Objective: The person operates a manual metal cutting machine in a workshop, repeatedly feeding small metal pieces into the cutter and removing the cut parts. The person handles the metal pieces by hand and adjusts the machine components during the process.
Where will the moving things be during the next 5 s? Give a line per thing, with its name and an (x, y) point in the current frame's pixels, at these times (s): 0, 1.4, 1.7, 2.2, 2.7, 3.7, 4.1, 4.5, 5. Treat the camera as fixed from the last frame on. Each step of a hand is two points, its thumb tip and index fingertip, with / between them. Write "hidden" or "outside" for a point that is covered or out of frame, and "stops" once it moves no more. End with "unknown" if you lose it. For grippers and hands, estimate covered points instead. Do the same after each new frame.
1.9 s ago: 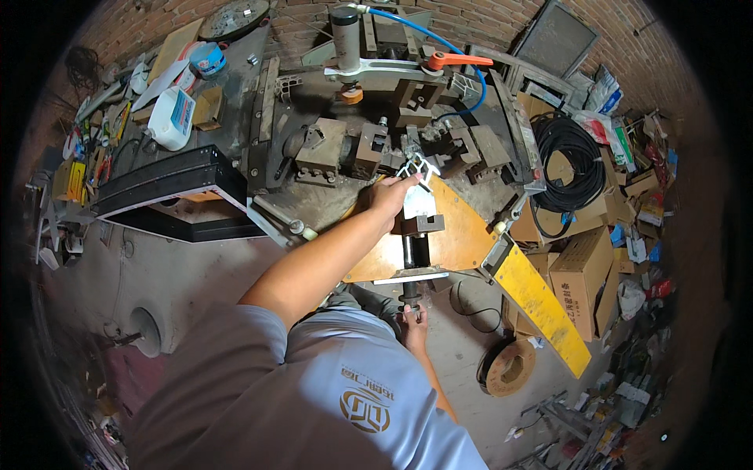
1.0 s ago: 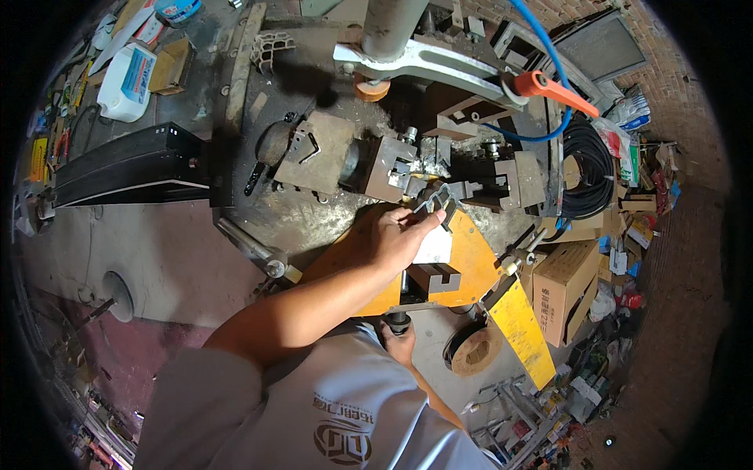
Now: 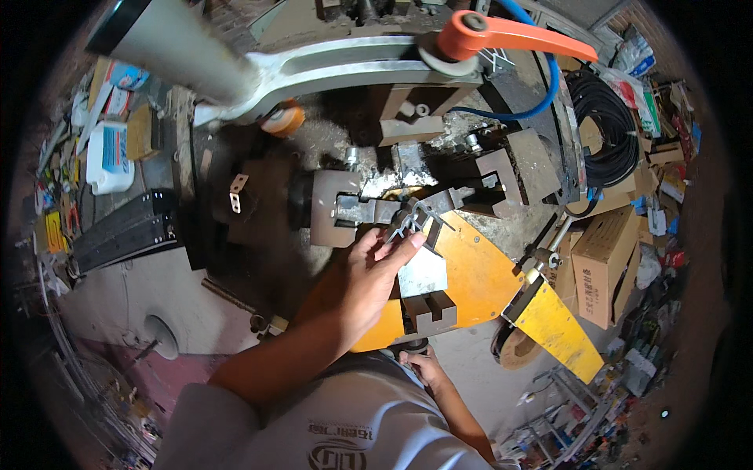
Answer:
small aluminium corner connector: (414, 222) (415, 228) (414, 223) (414, 217) (411, 215) (411, 210) (410, 208) (403, 219) (403, 233)
left hand: (415, 240)/(409, 238) (409, 243)/(404, 243) (412, 239)/(405, 243) (415, 233)/(413, 237) (410, 228)/(415, 229) (415, 222)/(411, 220) (414, 220)/(412, 225) (405, 233)/(399, 235) (408, 241)/(396, 242)
right hand: (404, 358)/(403, 350) (428, 355)/(411, 341) (426, 354)/(411, 343) (424, 354)/(414, 344) (425, 351)/(412, 344) (448, 345)/(440, 343) (473, 326)/(471, 324) (460, 273)/(461, 270) (451, 282)/(455, 278)

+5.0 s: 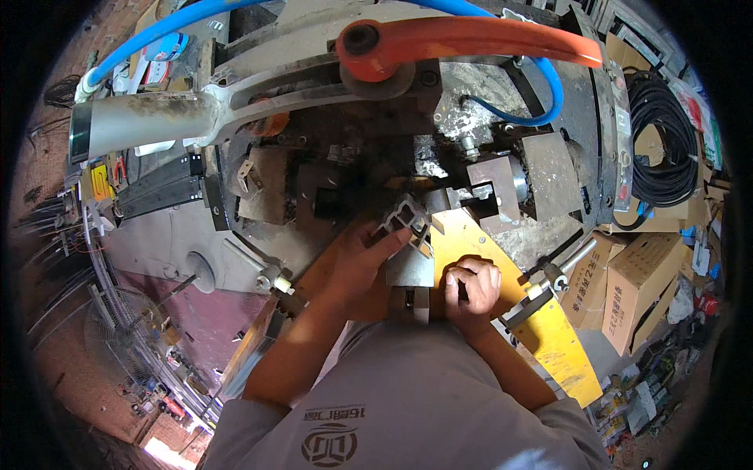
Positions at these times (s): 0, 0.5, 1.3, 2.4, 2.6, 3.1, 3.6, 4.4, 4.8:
small aluminium corner connector: (406, 221) (414, 215) (409, 189) (415, 184) (414, 183) (418, 186) (417, 189) (412, 192) (415, 195)
left hand: (404, 231)/(401, 227) (408, 231)/(410, 226) (406, 198)/(412, 198) (408, 190)/(410, 192) (409, 191)/(411, 194) (410, 193)/(413, 196) (411, 196)/(412, 197) (415, 204)/(409, 211) (419, 205)/(409, 213)
right hand: (452, 275)/(455, 272) (452, 275)/(456, 272) (431, 316)/(423, 316) (410, 308)/(419, 302) (411, 310)/(416, 303) (413, 313)/(422, 305) (407, 312)/(420, 304) (417, 316)/(417, 308) (415, 316)/(423, 308)

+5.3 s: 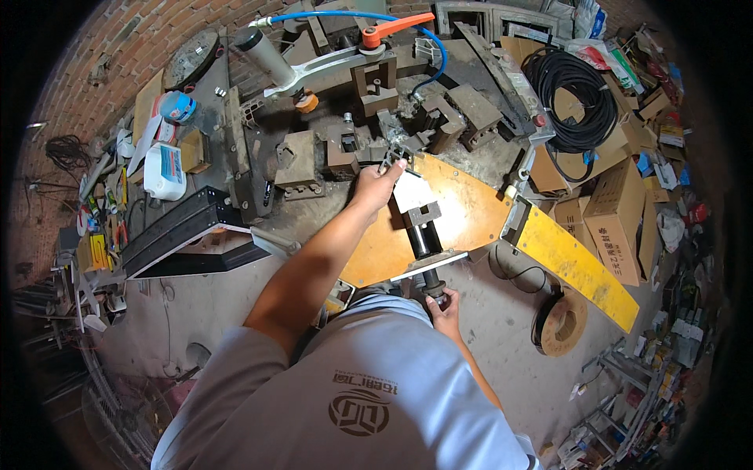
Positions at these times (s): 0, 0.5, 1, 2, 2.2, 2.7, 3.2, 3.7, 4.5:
right hand: (428, 299)/(441, 291) (434, 296)/(437, 289) (433, 294)/(437, 289) (440, 292)/(436, 287) (442, 292)/(436, 288) (439, 292)/(433, 288) (438, 293)/(434, 290) (439, 294)/(437, 292) (433, 299)/(436, 296)

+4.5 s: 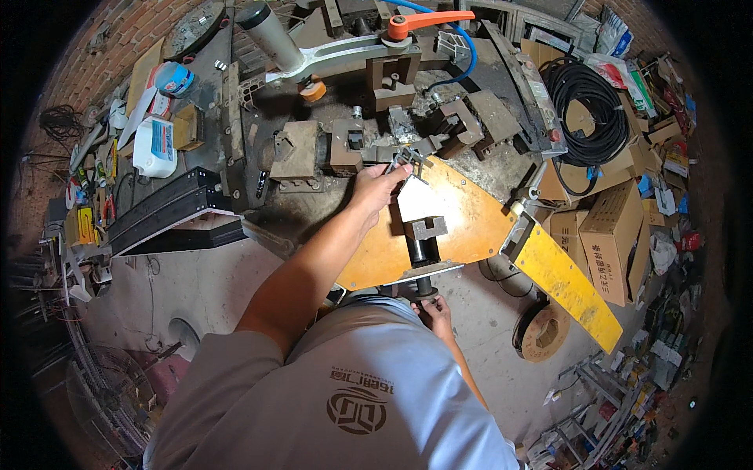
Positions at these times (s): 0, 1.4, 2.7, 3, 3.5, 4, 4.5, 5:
small aluminium corner connector: (409, 161) (407, 169) (405, 169) (404, 168) (405, 165) (407, 164) (404, 165) (403, 174)
dark metal adjustment screw knob: (426, 294) (428, 303) (425, 308) (425, 303) (424, 300) (425, 298) (424, 299) (424, 310)
left hand: (411, 169)/(409, 172) (413, 186)/(407, 179) (409, 186)/(405, 181) (409, 184)/(403, 178) (408, 179)/(401, 175) (409, 178)/(401, 175) (405, 179)/(399, 173) (409, 184)/(387, 184)
right hand: (423, 302)/(425, 299) (416, 313)/(416, 307) (415, 316)/(418, 309) (414, 314)/(414, 308) (415, 307)/(416, 303) (414, 308)/(415, 305) (409, 308)/(419, 294) (410, 318)/(422, 301)

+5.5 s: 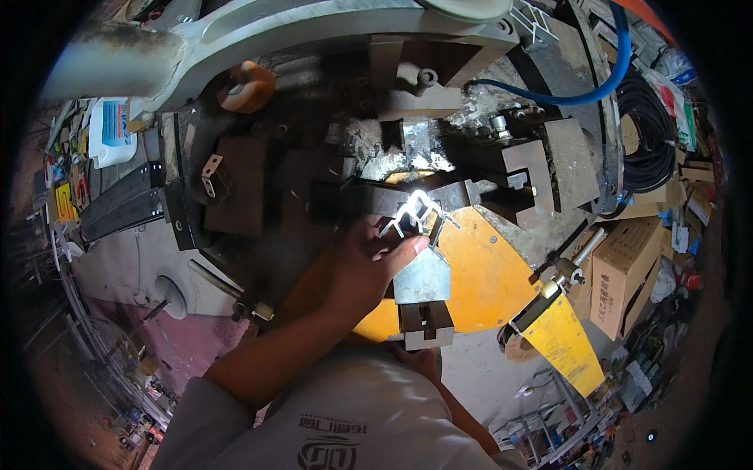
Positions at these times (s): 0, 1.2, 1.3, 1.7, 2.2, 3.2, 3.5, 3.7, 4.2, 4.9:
small aluminium corner connector: (420, 215) (420, 218) (419, 216) (419, 213) (415, 214) (417, 207) (409, 217) (410, 219) (404, 219) (396, 268)
dark metal adjustment screw knob: hidden hidden hidden hidden (413, 343) (413, 326) (410, 341) (408, 337) (405, 325) (400, 309)
left hand: (422, 245)/(406, 225) (419, 245)/(409, 235) (418, 243)/(408, 234) (416, 233)/(402, 233) (410, 234)/(404, 225) (418, 228)/(408, 214) (409, 240)/(403, 233) (405, 245)/(396, 231) (400, 248)/(390, 230) (325, 344)/(320, 327)
right hand: (392, 346)/(410, 334) (397, 347)/(402, 337) (398, 344)/(405, 335) (394, 348)/(402, 336) (396, 346)/(410, 327) (397, 333)/(424, 311) (389, 341)/(413, 320) (388, 345)/(403, 327) (389, 349)/(394, 330) (425, 323)/(429, 309)

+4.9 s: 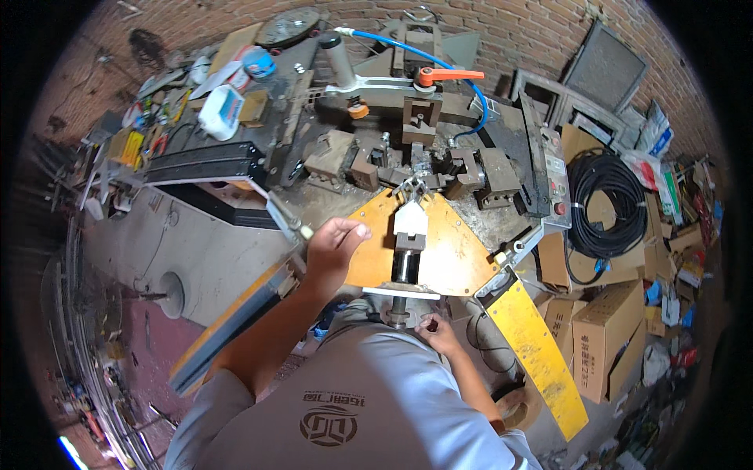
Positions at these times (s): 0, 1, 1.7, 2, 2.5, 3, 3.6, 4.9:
left hand: (363, 234)/(362, 229) (325, 435)/(325, 436) (308, 460)/(312, 459) (294, 457)/(298, 456) (234, 438)/(237, 439) (186, 409)/(188, 410) (167, 360)/(171, 363) (189, 188)/(187, 160)
right hand: (417, 331)/(421, 322) (369, 339)/(363, 337) (240, 407)/(236, 405) (206, 418)/(205, 415) (188, 380)/(186, 375) (158, 376)/(157, 370) (161, 343)/(162, 333) (195, 270)/(204, 263)

